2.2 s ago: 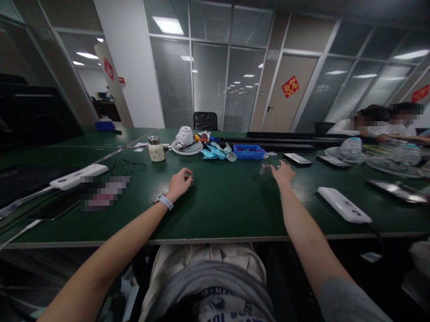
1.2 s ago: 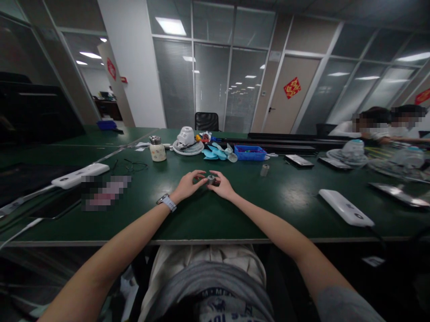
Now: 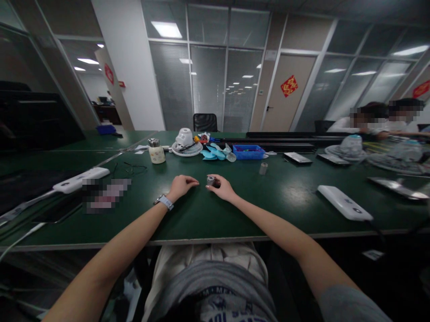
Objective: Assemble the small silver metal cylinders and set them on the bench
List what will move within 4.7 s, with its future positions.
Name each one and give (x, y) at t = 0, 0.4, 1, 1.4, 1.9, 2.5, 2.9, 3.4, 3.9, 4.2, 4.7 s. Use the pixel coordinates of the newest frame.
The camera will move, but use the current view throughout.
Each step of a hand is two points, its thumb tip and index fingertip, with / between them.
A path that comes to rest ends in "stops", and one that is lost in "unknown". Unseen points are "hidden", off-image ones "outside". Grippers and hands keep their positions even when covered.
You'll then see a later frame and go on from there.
small silver metal cylinder: (210, 180) (211, 180) (216, 176) (217, 178) (218, 178) (212, 183) (244, 160) (281, 170) stops
tiny dark metal pin: (198, 183) (198, 186) (196, 186) (196, 186) (196, 186) (196, 186) (196, 186) (196, 186) (196, 186) (197, 185) (252, 155)
left hand: (198, 183)/(198, 183) (199, 185)/(199, 185) (198, 177)/(197, 178) (198, 177)/(197, 178) (198, 177)/(197, 178) (198, 177)/(197, 178) (198, 177)/(197, 178) (196, 177)/(196, 178) (191, 173)/(192, 173) stops
right hand: (207, 187)/(207, 176) (206, 187)/(211, 179) (218, 175)/(216, 175) (220, 173)/(214, 176) (220, 173)/(215, 176) (208, 192)/(209, 180) (238, 161)/(243, 154) (277, 171)/(283, 169) (236, 165)/(237, 160) (196, 187)/(199, 183) (253, 157)/(251, 156)

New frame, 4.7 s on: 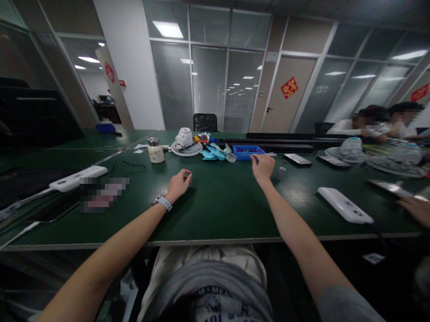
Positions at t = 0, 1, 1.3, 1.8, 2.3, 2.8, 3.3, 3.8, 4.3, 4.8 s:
small silver metal cylinder: (263, 169) (263, 169) (264, 169) (210, 182) (211, 185) (209, 184) (210, 184) stops
tiny dark metal pin: (252, 156) hidden hidden (284, 166) stops
tiny dark metal pin: hidden hidden hidden hidden hidden (202, 179) (198, 182) (198, 188) stops
left hand: (192, 176)/(192, 174) (192, 178)/(193, 175) (193, 179)/(193, 176) (205, 182)/(203, 177) (208, 184)/(210, 182) (203, 177)/(202, 177) (199, 181)/(193, 180) (197, 180)/(201, 177) (192, 178)/(200, 180) (192, 180)/(198, 185)
right hand: (253, 158)/(251, 157) (267, 164)/(271, 157) (260, 169)/(265, 166) (206, 188)/(212, 183) (204, 191)/(212, 186) (204, 191)/(210, 185) (205, 190)/(212, 183) (208, 186)/(209, 178) (211, 183)/(211, 176) (208, 189)/(211, 181)

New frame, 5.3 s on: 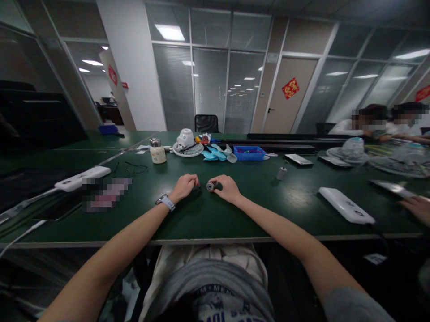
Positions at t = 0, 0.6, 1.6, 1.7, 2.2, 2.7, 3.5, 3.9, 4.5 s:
small silver metal cylinder: (212, 186) (213, 182) (220, 176) (221, 175) (266, 169) stops
right hand: (213, 190)/(210, 183) (213, 187)/(211, 179) (223, 173)/(218, 174) (224, 172)/(219, 174) (262, 169)/(267, 166) (241, 168)/(243, 160) (228, 174)/(227, 166) (261, 167)/(265, 163) (262, 168)/(266, 164)

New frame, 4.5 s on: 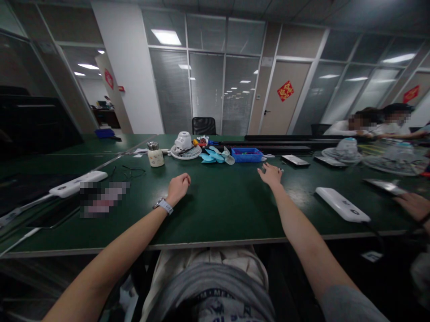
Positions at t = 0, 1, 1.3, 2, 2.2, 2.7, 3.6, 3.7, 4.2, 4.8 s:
small silver metal cylinder: hidden (264, 164) (210, 180) (207, 186) (206, 185) (205, 186) (208, 183) (211, 180) (216, 179) (279, 171)
tiny dark metal pin: hidden hidden hidden hidden hidden (202, 180) (196, 188) stops
left hand: (186, 179)/(190, 184) (188, 180)/(192, 185) (199, 180)/(201, 177) (204, 184)/(205, 178) (204, 182)/(205, 179) (199, 181)/(199, 180) (197, 186)/(193, 183) (197, 187)/(193, 183) (198, 186)/(194, 182) (192, 175)/(190, 176)
right hand: (259, 169)/(263, 165) (258, 164)/(265, 158) (205, 183)/(206, 173) (199, 192)/(203, 182) (199, 193)/(204, 182) (200, 193)/(203, 183) (204, 185)/(208, 174) (210, 179)/(211, 174) (215, 175)/(217, 174) (274, 174)/(279, 170)

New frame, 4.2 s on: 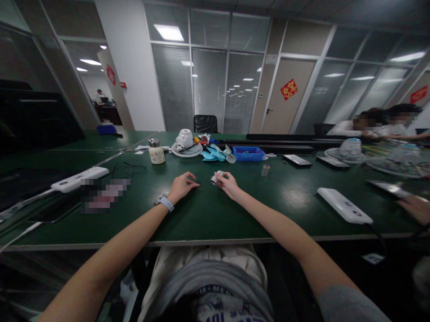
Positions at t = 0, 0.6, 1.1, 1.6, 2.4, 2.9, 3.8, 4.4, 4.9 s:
small silver metal cylinder: (217, 178) (281, 171) (278, 174) stops
small silver metal cylinder: (265, 170) (265, 170) (265, 170) (265, 170) (265, 170) (265, 170) (249, 170) (208, 184) (207, 186)
tiny dark metal pin: (197, 186) (197, 186) (197, 186) (237, 160) (279, 169) (278, 168) hidden hidden hidden
left hand: (199, 185)/(195, 180) (193, 174)/(192, 174) (190, 171)/(188, 171) (190, 172)/(188, 172) (192, 173)/(190, 174) (192, 174)/(190, 174) (195, 176)/(193, 174) (205, 181)/(204, 175) (203, 182)/(207, 178)
right hand: (216, 173)/(218, 172) (276, 174)/(281, 169) (200, 184)/(202, 179) (238, 160)/(237, 160) (283, 169)/(283, 169) (282, 169)/(281, 169) (244, 173)/(252, 161) (203, 191)/(205, 171) (202, 192)/(203, 174)

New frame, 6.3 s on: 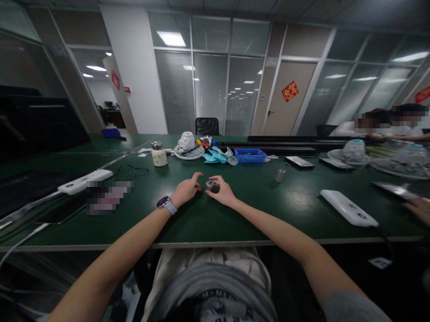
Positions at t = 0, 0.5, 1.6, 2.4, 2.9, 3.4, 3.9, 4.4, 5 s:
small silver metal cylinder: (280, 175) (280, 175) (280, 175) (280, 175) (280, 175) (281, 175) (282, 174) (282, 174) (218, 175)
small silver metal cylinder: (211, 185) (214, 183) (258, 169) (267, 172) stops
tiny dark metal pin: (200, 191) (199, 191) (199, 191) (199, 191) (205, 181) (269, 166) (269, 166) hidden hidden
left hand: (198, 189)/(204, 176) (197, 185)/(202, 172) (194, 178)/(195, 184) (197, 175)/(195, 182) (197, 176)/(195, 183) (199, 178)/(197, 186) (199, 178)/(197, 186) (200, 179)/(198, 187) (202, 178)/(200, 184)
right hand: (207, 192)/(210, 179) (214, 181)/(212, 177) (253, 171)/(257, 162) (214, 181)/(215, 177) (208, 179)/(209, 179) (272, 165)/(273, 166) (271, 166)/(273, 167) (277, 174)/(286, 174) (214, 176)/(224, 177)

